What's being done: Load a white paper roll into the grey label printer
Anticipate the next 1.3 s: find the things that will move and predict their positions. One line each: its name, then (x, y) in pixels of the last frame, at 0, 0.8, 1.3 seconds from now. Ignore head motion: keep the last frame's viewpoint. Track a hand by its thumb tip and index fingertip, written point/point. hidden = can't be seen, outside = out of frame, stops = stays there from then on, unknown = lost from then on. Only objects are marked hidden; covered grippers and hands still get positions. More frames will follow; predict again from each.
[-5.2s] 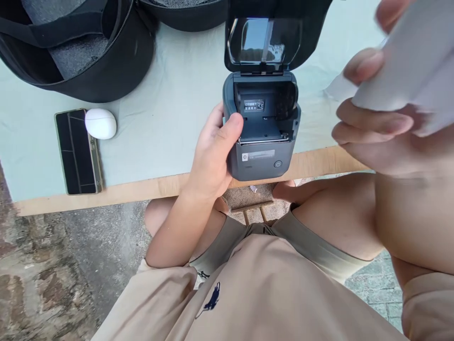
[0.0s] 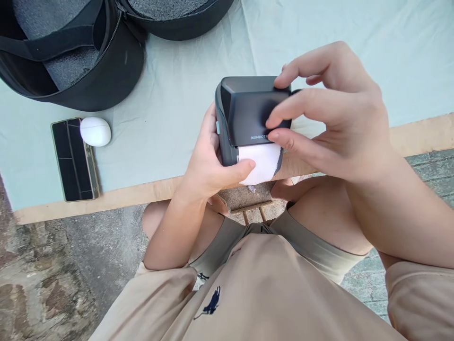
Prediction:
left hand: (253, 168)/(239, 109) (233, 129)/(242, 100) (210, 112)/(239, 100)
right hand: (273, 134)/(270, 123) (267, 147)/(260, 91) (285, 133)/(266, 92)

